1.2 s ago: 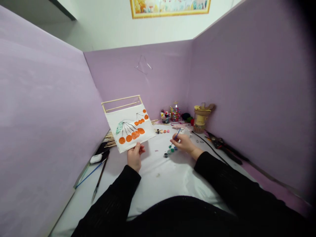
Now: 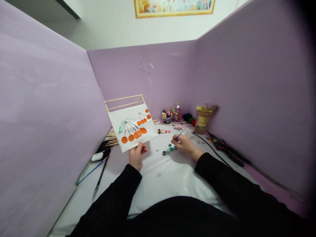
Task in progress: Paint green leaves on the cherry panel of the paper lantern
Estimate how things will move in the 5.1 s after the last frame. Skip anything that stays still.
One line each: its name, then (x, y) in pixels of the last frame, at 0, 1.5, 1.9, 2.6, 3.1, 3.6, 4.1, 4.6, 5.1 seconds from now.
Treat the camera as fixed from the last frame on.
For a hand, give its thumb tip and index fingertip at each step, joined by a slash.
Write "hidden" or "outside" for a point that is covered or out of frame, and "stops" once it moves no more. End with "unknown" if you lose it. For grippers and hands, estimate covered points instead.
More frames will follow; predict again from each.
thin blue paintbrush: (178, 136) (178, 136) (178, 136) (176, 136) (175, 136) (175, 134) (181, 130) (144, 120) (146, 124)
strip of paint pots with green paint: (172, 149) (168, 145) (169, 145) (169, 147) (169, 148) (159, 152) stops
right hand: (172, 141)/(173, 142) (172, 141)/(171, 142) (174, 139)/(174, 139) (170, 143)/(172, 144) (170, 141)/(172, 142) (170, 140)/(173, 141) (175, 131)/(177, 132) (140, 119)/(140, 119) (139, 123)/(143, 127)

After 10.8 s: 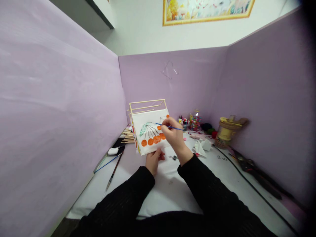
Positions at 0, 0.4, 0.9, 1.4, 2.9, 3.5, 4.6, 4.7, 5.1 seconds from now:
thin blue paintbrush: (168, 126) (201, 139) (197, 146) (195, 147) (190, 149) stops
right hand: (165, 126)/(164, 127) (193, 138)/(189, 135) (191, 149)/(189, 150) (189, 150)/(187, 151) (186, 153)/(184, 155) stops

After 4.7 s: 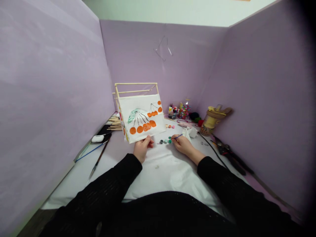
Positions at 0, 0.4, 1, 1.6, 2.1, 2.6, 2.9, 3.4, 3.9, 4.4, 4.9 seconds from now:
thin blue paintbrush: (177, 137) (178, 137) (186, 132) (159, 106) (156, 109) (156, 111) (156, 110) (158, 109) (156, 111) (156, 111) (154, 113)
right hand: (173, 140)/(171, 141) (173, 139)/(171, 140) (180, 132)/(179, 133) (149, 105)/(151, 107) (146, 108)/(147, 110) (146, 109)/(146, 111) (147, 109)/(147, 111) (149, 109)/(149, 110) (149, 111)/(147, 111) (149, 112)/(147, 112) (148, 113)/(146, 114)

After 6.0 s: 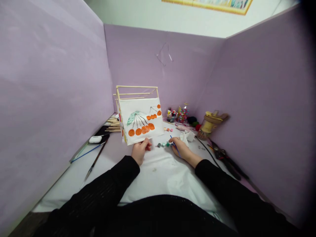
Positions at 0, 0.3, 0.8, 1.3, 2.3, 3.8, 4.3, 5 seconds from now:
paper lantern with cherry painting: (140, 117) (140, 116) (140, 116) (140, 116) (139, 116) (138, 132) stops
thin blue paintbrush: (174, 145) (176, 145) (174, 146) (171, 148) (179, 142) (183, 153) (181, 150) (176, 153)
strip of paint pots with green paint: (168, 145) (168, 144) (168, 144) (166, 144) (169, 144) (178, 160) stops
left hand: (149, 138)/(150, 145) (149, 138)/(150, 144) (149, 138)/(150, 144) (150, 138)/(150, 144) (149, 138)/(149, 144) (173, 166)/(176, 164) (170, 166)/(173, 164) (169, 165)/(173, 164)
right hand: (174, 146)/(169, 143) (174, 147)/(170, 143) (174, 147)/(170, 147) (172, 149)/(169, 151) (177, 141)/(174, 141) (180, 160)/(181, 159) (180, 161)/(181, 158) (180, 163)/(178, 158)

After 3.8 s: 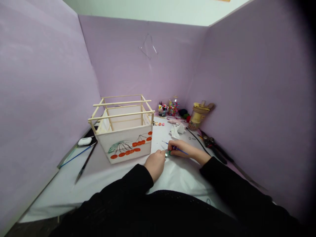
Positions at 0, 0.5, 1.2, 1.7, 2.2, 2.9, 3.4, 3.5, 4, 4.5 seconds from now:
thin blue paintbrush: (173, 146) (172, 143) (167, 146) (186, 135) (182, 136) (174, 145) (181, 138) (182, 139) (180, 140) (175, 139)
strip of paint pots with green paint: (169, 153) (167, 154) (169, 154) (171, 152) (169, 150) (164, 147) (167, 139) (168, 138) (167, 139) (164, 140)
crumpled white tissue: (174, 132) (174, 132) (174, 132) (175, 133) (170, 137) (161, 141) (165, 138) (165, 137) (165, 137) (162, 138)
left hand: (164, 159)/(167, 157) (162, 159)/(164, 158) (161, 159)/(165, 157) (162, 158)/(162, 157) (165, 155)/(165, 152) (167, 149)/(165, 149) (173, 139)/(172, 142) (174, 138)/(172, 141) (172, 139)/(172, 141) (169, 137)/(171, 145)
right hand: (171, 153)/(171, 152) (171, 153)/(172, 151) (171, 155)/(170, 151) (180, 138)/(181, 136) (172, 140)/(173, 140) (166, 151)/(163, 148) (172, 141)/(171, 140) (173, 140)/(170, 139) (172, 140)/(168, 139) (169, 138)/(167, 140)

